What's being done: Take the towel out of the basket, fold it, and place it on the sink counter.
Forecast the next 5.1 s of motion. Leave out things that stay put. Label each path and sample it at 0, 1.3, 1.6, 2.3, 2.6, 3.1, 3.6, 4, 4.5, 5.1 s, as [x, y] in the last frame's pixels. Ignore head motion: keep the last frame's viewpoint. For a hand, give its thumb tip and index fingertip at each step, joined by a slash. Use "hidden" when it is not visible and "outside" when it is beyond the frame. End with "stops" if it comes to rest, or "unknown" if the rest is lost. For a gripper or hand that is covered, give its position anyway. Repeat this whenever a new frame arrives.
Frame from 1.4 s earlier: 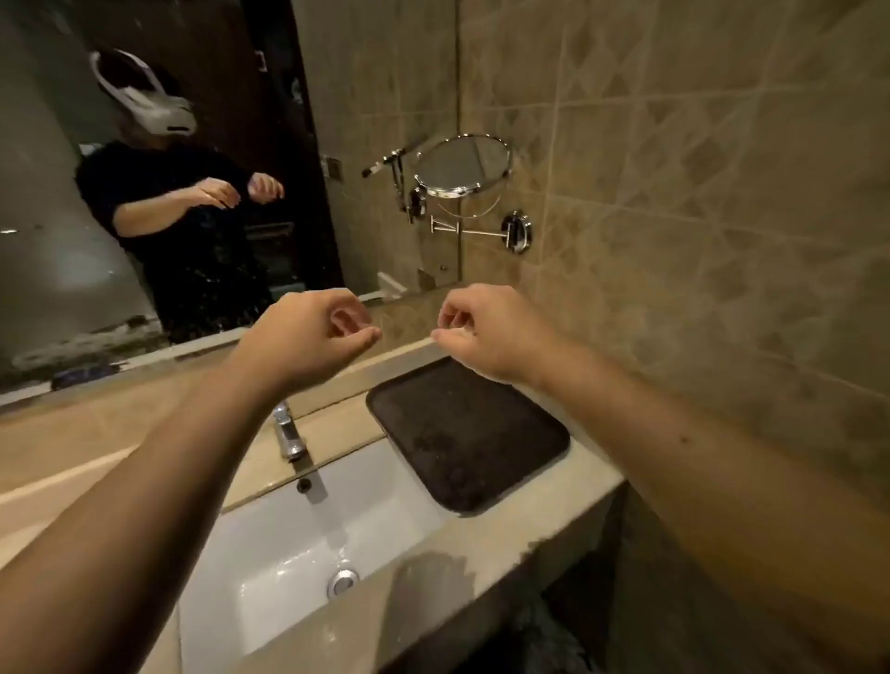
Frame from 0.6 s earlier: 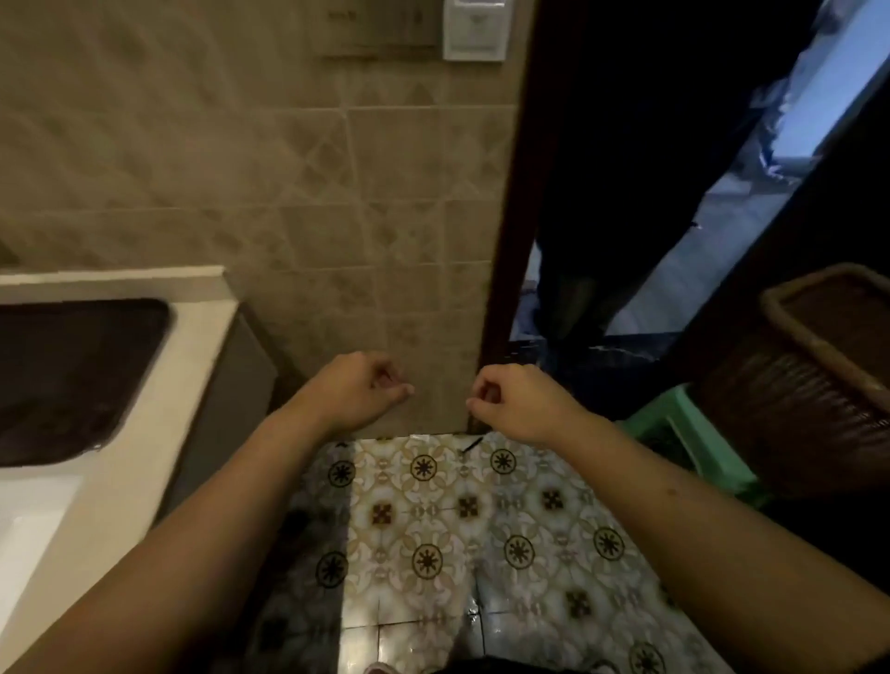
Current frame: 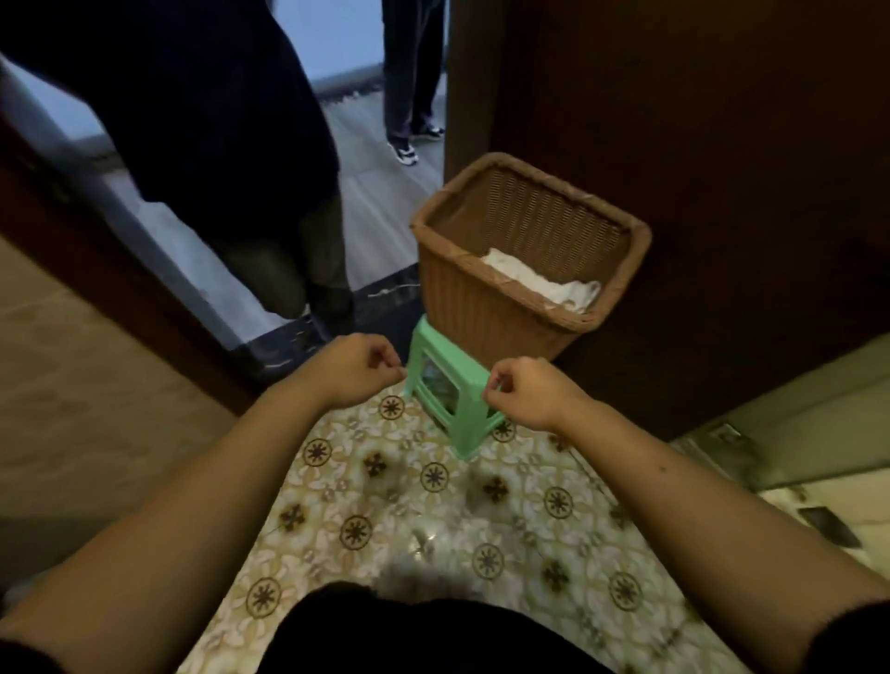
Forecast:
white towel: [540, 283] [534, 275] [530, 281] [537, 234] [548, 206] [601, 157] [453, 190] [104, 466] outside outside
left hand: [407, 373]/[396, 375] [508, 283]/[523, 268] [516, 271]/[511, 267] [510, 239]/[511, 233] [523, 208]/[517, 206] [537, 158]/[529, 151] [364, 215]/[350, 196] [22, 520]/outside outside outside
right hand: [480, 393]/[490, 398] [545, 291]/[561, 277] [557, 291]/[575, 287] [558, 241]/[567, 233] [573, 208]/[582, 199] [639, 153]/[654, 135] [491, 163]/[499, 137] [171, 385]/[162, 359] outside outside

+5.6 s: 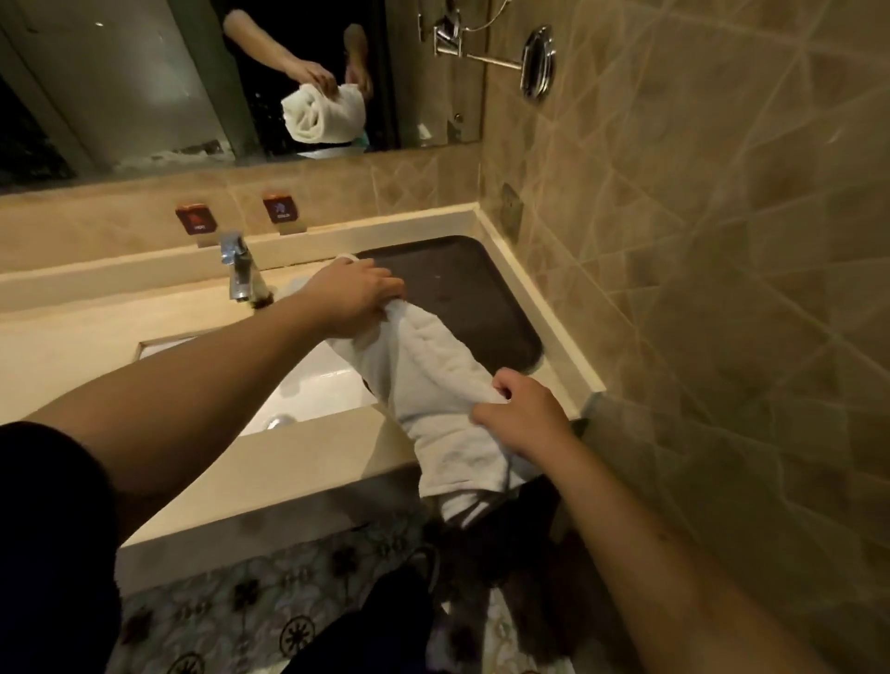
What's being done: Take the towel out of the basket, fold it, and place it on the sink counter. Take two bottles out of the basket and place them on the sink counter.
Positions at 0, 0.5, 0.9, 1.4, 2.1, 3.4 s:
white towel: [421, 382] [469, 296] [477, 292] [489, 289] stops
left hand: [387, 314]/[404, 296] [457, 242]/[477, 236] [474, 241]/[492, 236] [491, 250]/[481, 236] [487, 279]/[484, 279] unknown
right hand: [470, 410]/[496, 406] [496, 316]/[513, 316] [509, 295]/[521, 290] [467, 337]/[484, 297] [498, 342]/[506, 327] unknown

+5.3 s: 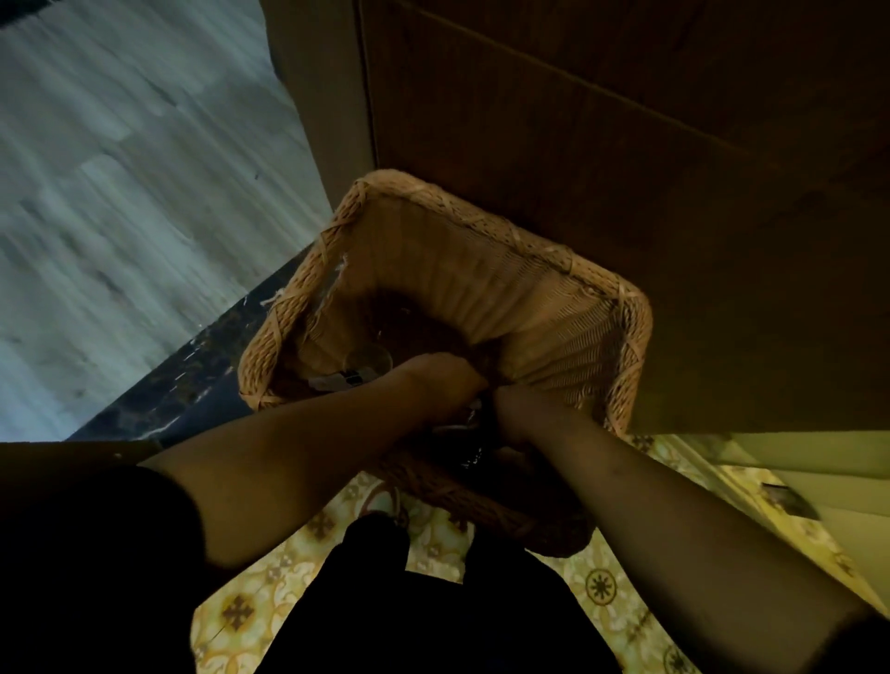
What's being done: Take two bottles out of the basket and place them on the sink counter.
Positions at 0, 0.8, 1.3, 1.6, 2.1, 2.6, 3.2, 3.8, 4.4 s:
dark pump bottle with white label: hidden [325, 484] outside outside hidden hidden hidden hidden hidden
right hand: [493, 427]/[490, 417] [274, 588]/[237, 581] outside unknown

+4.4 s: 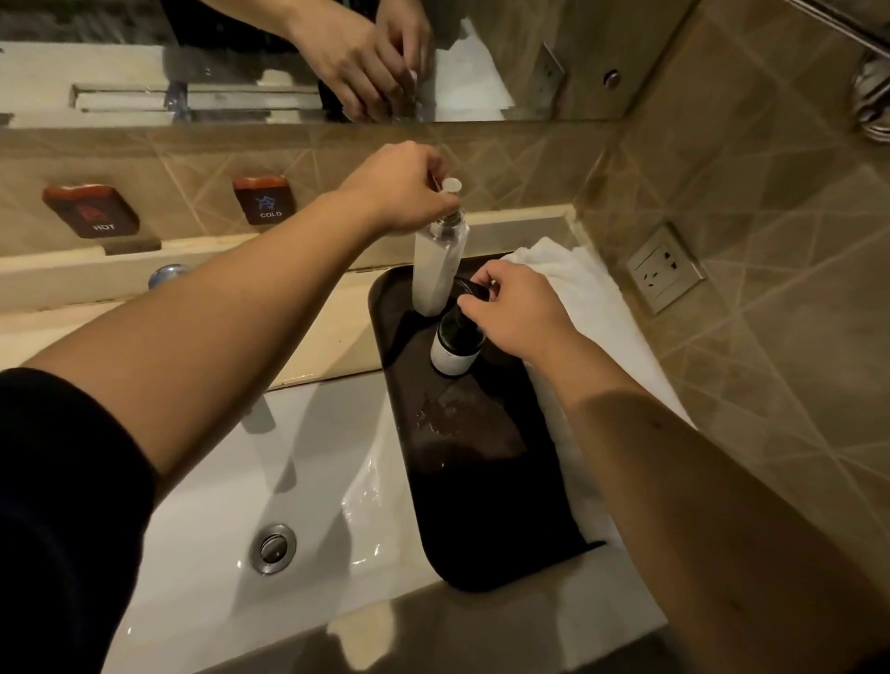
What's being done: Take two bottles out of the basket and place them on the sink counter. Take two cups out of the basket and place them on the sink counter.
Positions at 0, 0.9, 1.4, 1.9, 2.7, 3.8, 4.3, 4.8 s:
left hand: [461, 199]/[448, 188] [460, 330]/[443, 314] outside unknown
right hand: [462, 296]/[469, 293] [520, 371]/[531, 364] outside unknown

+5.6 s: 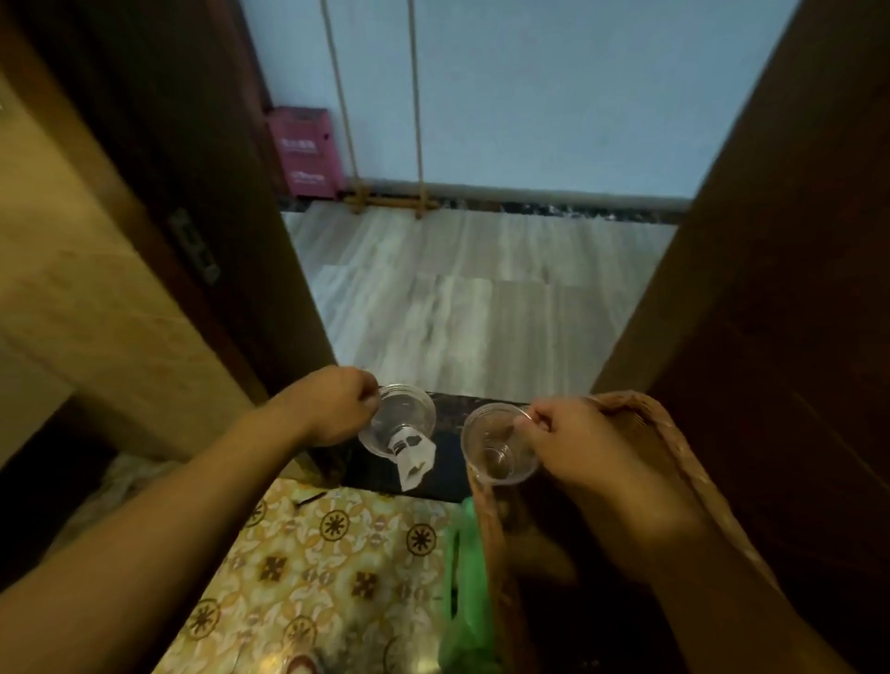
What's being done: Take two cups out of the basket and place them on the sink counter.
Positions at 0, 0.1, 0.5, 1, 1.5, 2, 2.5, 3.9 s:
clear plastic cup with white packet: [398, 421] [330, 427] [18, 508] outside outside outside outside outside
empty clear plastic cup: [501, 443] [440, 440] [129, 477] outside outside outside outside outside
left hand: [381, 392]/[380, 400] [310, 400]/[309, 414] outside outside outside outside outside outside
right hand: [518, 418]/[523, 442] [455, 411]/[461, 432] [135, 444]/[153, 465] outside outside outside outside outside

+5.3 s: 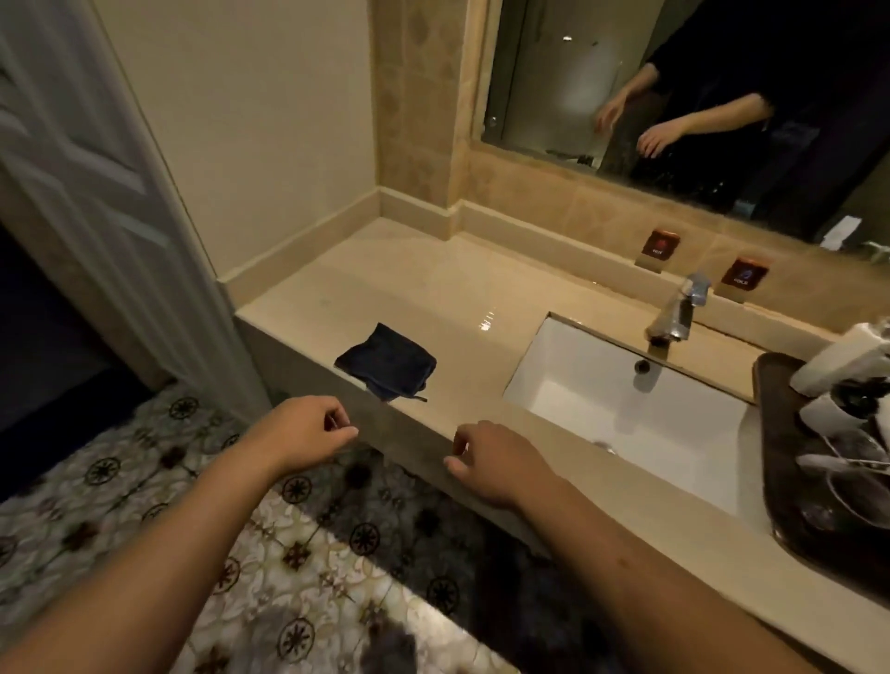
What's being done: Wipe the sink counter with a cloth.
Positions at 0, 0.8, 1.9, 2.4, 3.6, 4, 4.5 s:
dark blue cloth: [387, 363] [393, 373] [413, 386] [438, 350] [425, 319] [521, 356] [464, 365]
left hand: [357, 430]/[346, 434] [339, 353]/[337, 340] [348, 321]/[389, 278] [373, 315]/[387, 277] [372, 309]/[387, 261] [376, 306]/[392, 260] [376, 314]/[388, 264]
right hand: [445, 458]/[455, 453] [354, 351]/[365, 333] [372, 344]/[393, 327] [400, 309]/[417, 298] [385, 282]/[395, 270] [480, 314]/[498, 306] [424, 318]/[443, 310]

